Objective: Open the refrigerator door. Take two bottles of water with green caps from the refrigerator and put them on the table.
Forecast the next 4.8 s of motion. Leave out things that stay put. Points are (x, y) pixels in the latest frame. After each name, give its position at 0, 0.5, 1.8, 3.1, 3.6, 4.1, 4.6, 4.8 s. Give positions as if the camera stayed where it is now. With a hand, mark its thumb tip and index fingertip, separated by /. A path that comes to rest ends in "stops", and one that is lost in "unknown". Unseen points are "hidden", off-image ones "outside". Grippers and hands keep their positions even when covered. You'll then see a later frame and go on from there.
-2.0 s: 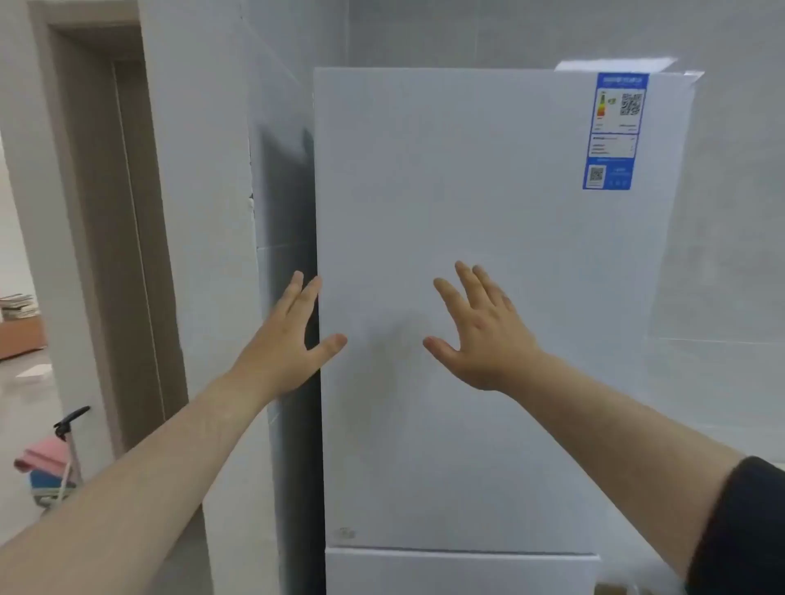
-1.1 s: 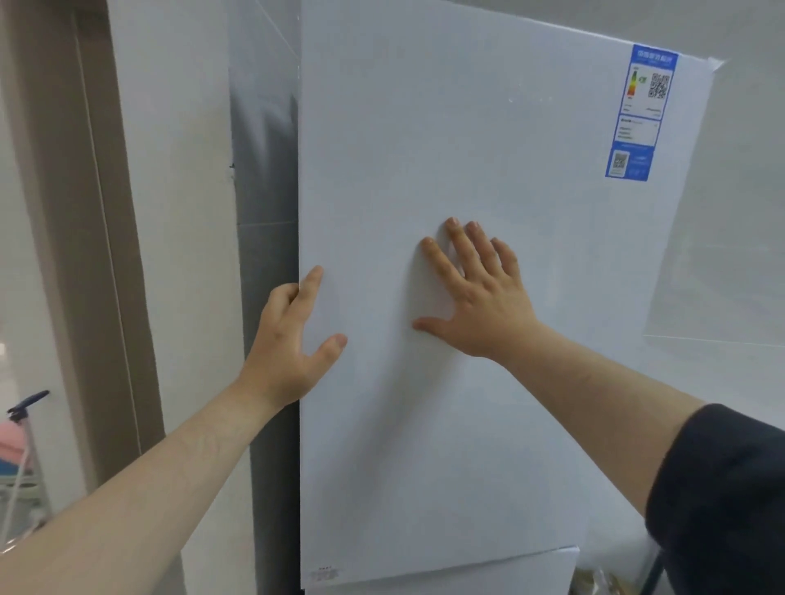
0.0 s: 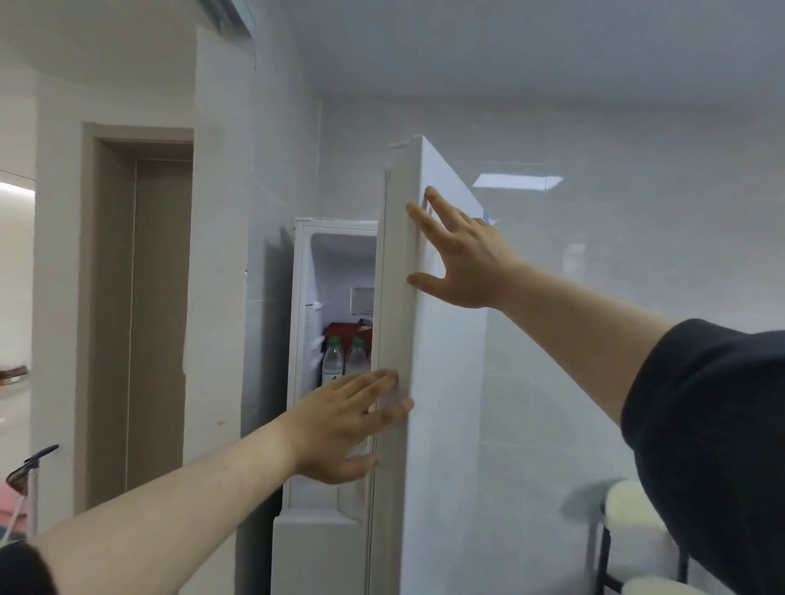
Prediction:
white upper refrigerator door: (435, 393) (524, 410) (541, 386) stops
green-capped water bottle: (332, 366) (332, 366) (332, 366) (332, 366) (336, 366) (334, 362) (337, 344) (345, 336)
green-capped water bottle: (357, 363) (357, 363) (357, 363) (357, 363) (356, 364) (354, 366) (368, 352) (382, 344)
left hand: (377, 454)/(408, 393) (513, 464)/(556, 416) (290, 277)/(278, 233) (345, 322)/(333, 309) (338, 350)/(340, 341) (345, 363)/(338, 354) (353, 349)/(347, 335) (364, 342)/(358, 326)
right hand: (409, 275)/(413, 202) (566, 274)/(584, 196) (491, 279)/(497, 222) (367, 329)/(379, 312) (354, 345)/(359, 340) (350, 363)/(357, 354) (367, 351)/(377, 335) (386, 342)/(397, 326)

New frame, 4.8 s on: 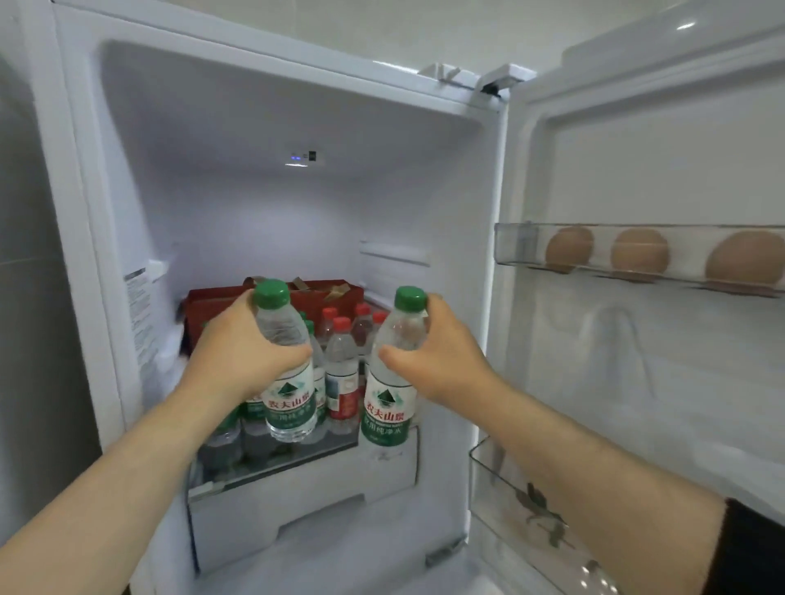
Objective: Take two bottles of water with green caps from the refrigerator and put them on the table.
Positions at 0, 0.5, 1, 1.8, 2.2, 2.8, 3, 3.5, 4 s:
green-capped water bottle: (285, 362) (590, 444) hidden hidden hidden hidden hidden hidden hidden
green-capped water bottle: (395, 368) outside hidden hidden hidden hidden hidden hidden hidden
left hand: (316, 351)/(293, 315) (628, 431)/(577, 352) unknown
right hand: (379, 348)/(396, 308) outside unknown

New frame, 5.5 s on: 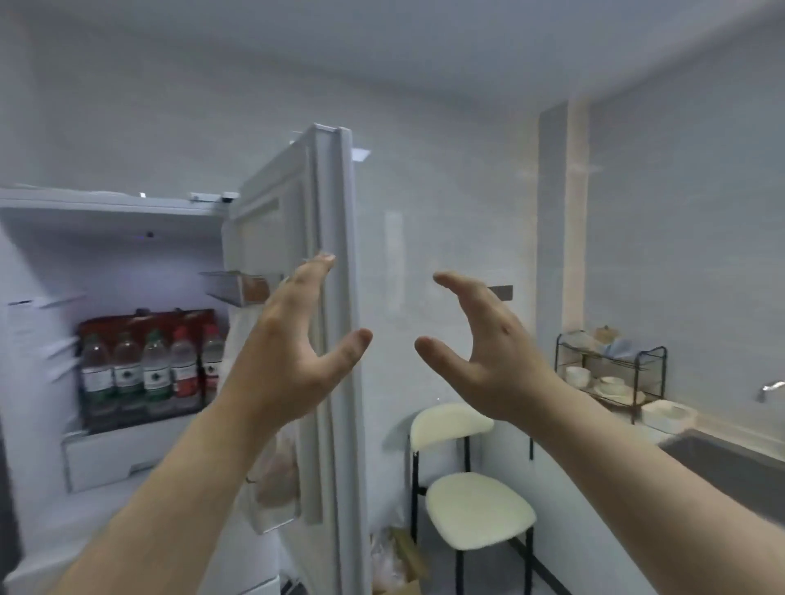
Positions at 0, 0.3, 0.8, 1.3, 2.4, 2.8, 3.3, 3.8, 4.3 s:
green-capped water bottle: (98, 374) (98, 374) (98, 374) (98, 374) (99, 362) (91, 369) (84, 347) (104, 348) (105, 358)
green-capped water bottle: (156, 371) (156, 371) (156, 371) (156, 371) (140, 368) (134, 368) (126, 345) (154, 349) (198, 382)
left hand: (372, 334)/(335, 247) (35, 341)/(1, 251) outside (33, 325)/(9, 296) (110, 352)/(90, 346) (104, 361)/(91, 352) (101, 333)/(91, 318) (119, 343)/(119, 315) (86, 354)/(133, 314)
right hand: (417, 337)/(431, 271) (119, 339)/(160, 274) outside/(5, 294) (62, 327)/(89, 298) (132, 348)/(150, 333) (123, 366)/(135, 345) (119, 335)/(128, 316) (136, 334)/(152, 304) (159, 351)/(186, 308)

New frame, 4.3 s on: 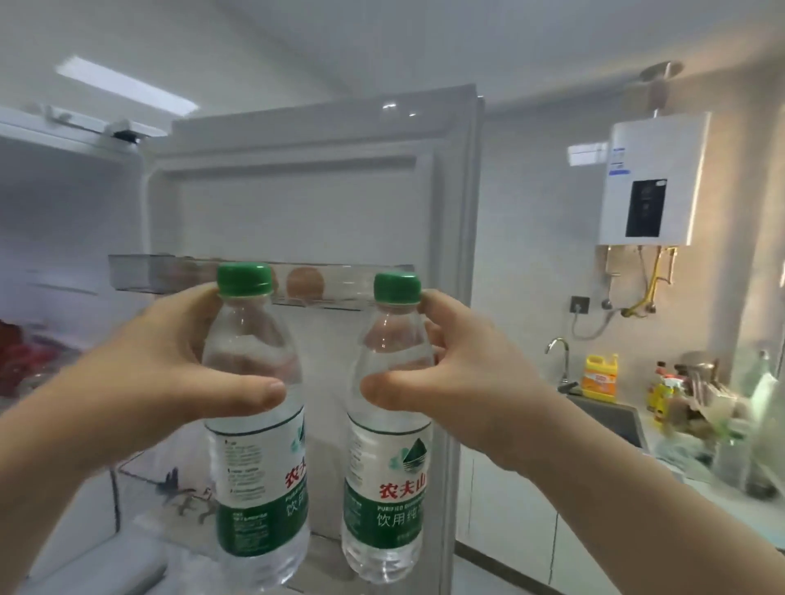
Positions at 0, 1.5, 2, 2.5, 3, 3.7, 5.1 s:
green-capped water bottle: (255, 427) outside outside outside outside outside hidden
green-capped water bottle: (389, 428) outside outside outside outside outside hidden
left hand: (282, 426)/(294, 333) outside outside outside outside outside (748, 344)/(700, 298)
right hand: (366, 391)/(367, 316) outside outside outside outside outside (769, 349)/(748, 316)

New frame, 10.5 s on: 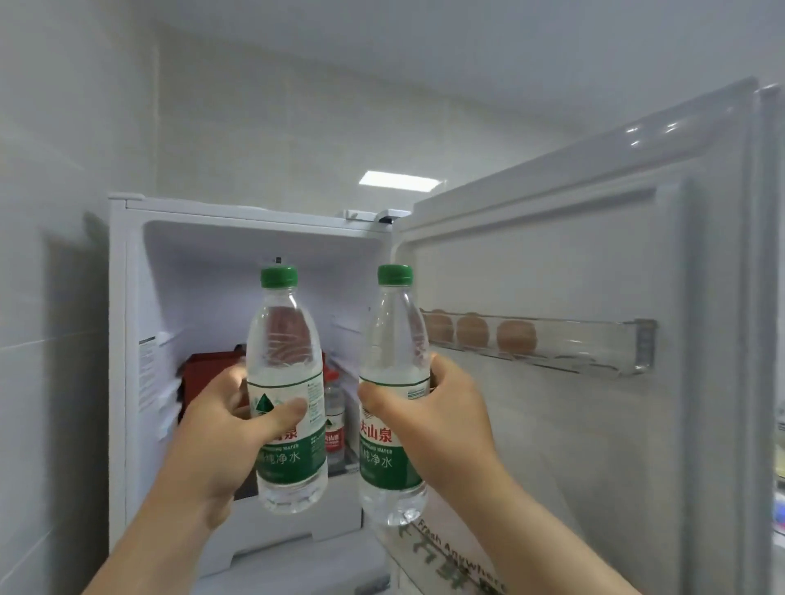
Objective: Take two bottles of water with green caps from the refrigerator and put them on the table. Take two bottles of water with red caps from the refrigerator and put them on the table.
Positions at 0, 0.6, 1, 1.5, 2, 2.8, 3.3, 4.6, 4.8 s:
green-capped water bottle: (287, 389) (459, 375) hidden hidden hidden hidden hidden hidden hidden
green-capped water bottle: (394, 395) (655, 434) hidden hidden hidden hidden hidden hidden hidden
left hand: (307, 410)/(290, 370) (481, 462)/(485, 351) unknown
right hand: (357, 394)/(381, 370) (589, 442)/(613, 396) unknown

